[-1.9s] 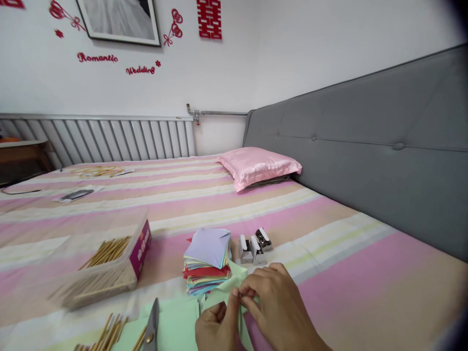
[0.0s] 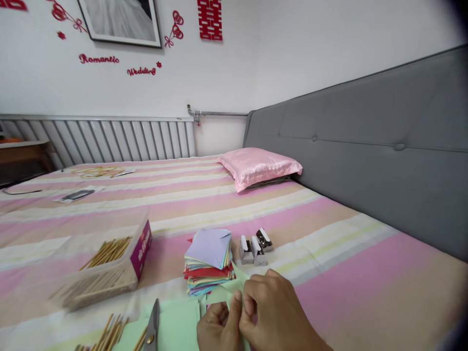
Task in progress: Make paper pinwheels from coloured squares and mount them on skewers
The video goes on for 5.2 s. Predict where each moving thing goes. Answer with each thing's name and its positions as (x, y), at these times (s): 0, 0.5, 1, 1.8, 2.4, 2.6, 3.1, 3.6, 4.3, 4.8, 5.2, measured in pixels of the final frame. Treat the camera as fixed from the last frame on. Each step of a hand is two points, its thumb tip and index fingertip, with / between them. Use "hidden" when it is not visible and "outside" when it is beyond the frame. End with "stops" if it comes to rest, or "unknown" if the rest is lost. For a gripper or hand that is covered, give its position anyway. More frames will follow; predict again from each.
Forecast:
light green paper pinwheel: (233, 290) (234, 292) (241, 292) (241, 291) (240, 297) (241, 298) (239, 298) (242, 295) (244, 292) (245, 297) (244, 300)
left hand: (249, 295)/(244, 314) (244, 291)/(240, 317) (238, 290)/(225, 320) (243, 290)/(245, 301) (245, 294)/(243, 316) (246, 297)/(241, 319) (246, 293)/(245, 315) (244, 292)/(240, 321) (243, 291)/(240, 301) (243, 294)/(238, 311) (241, 295)/(231, 304)
right hand: (250, 301)/(251, 315) (256, 297)/(249, 297) (267, 273)/(260, 272) (249, 275)/(242, 260) (255, 285)/(246, 291) (256, 291)/(246, 294) (247, 287)/(236, 284) (249, 289)/(235, 264) (246, 290)/(241, 267) (243, 296)/(241, 273) (277, 289)/(264, 277)

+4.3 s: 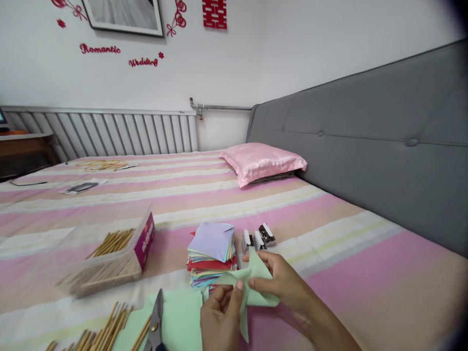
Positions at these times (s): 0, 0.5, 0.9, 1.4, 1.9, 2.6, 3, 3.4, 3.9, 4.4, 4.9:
light green paper pinwheel: (247, 284) (249, 289) (247, 292) (254, 299) (251, 296) (252, 295) (213, 276) (216, 277) (222, 281) stops
metal thumbtack: hidden hidden hidden hidden hidden hidden (240, 281) (244, 282) (248, 283) (253, 284) hidden
left hand: (246, 283)/(243, 292) (246, 286)/(241, 302) (244, 287)/(234, 295) (254, 294)/(242, 314) (257, 293)/(247, 318) (261, 295)/(242, 318) (216, 277)/(212, 284) (218, 278)/(214, 285) (226, 281)/(221, 286) stops
right hand: (249, 282)/(244, 260) (247, 288)/(244, 265) (282, 282)/(268, 270) (266, 297)/(265, 298) (260, 296)/(260, 298) (262, 293)/(262, 295) (262, 260)/(256, 257) (253, 283)/(240, 284) (257, 285)/(250, 289) (261, 275)/(251, 284) (262, 281)/(250, 284)

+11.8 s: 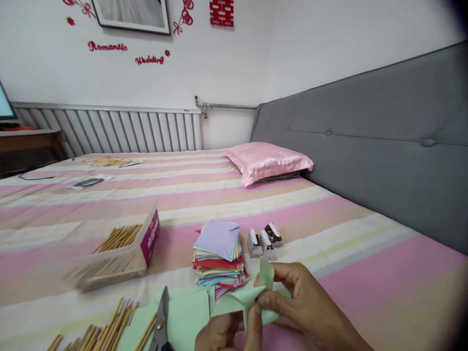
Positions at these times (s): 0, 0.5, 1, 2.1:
light green paper pinwheel: (253, 297) (259, 292) (255, 286) (279, 255)
right hand: (259, 298)/(250, 289) (258, 295)/(252, 287) (258, 292)/(246, 282) (284, 255)/(271, 246)

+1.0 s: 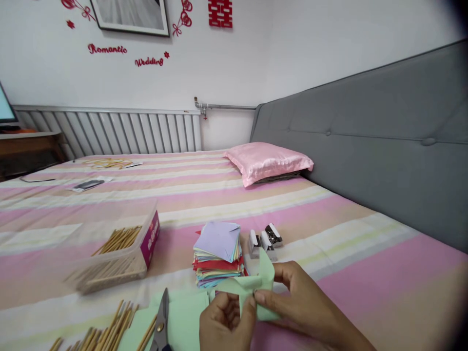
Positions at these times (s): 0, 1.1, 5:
light green paper pinwheel: (254, 288) (279, 256) (268, 288)
left hand: (257, 295)/(250, 303) (256, 330)/(260, 328) unknown
right hand: (257, 294)/(246, 284) (283, 256)/(270, 247) (277, 281)/(281, 290)

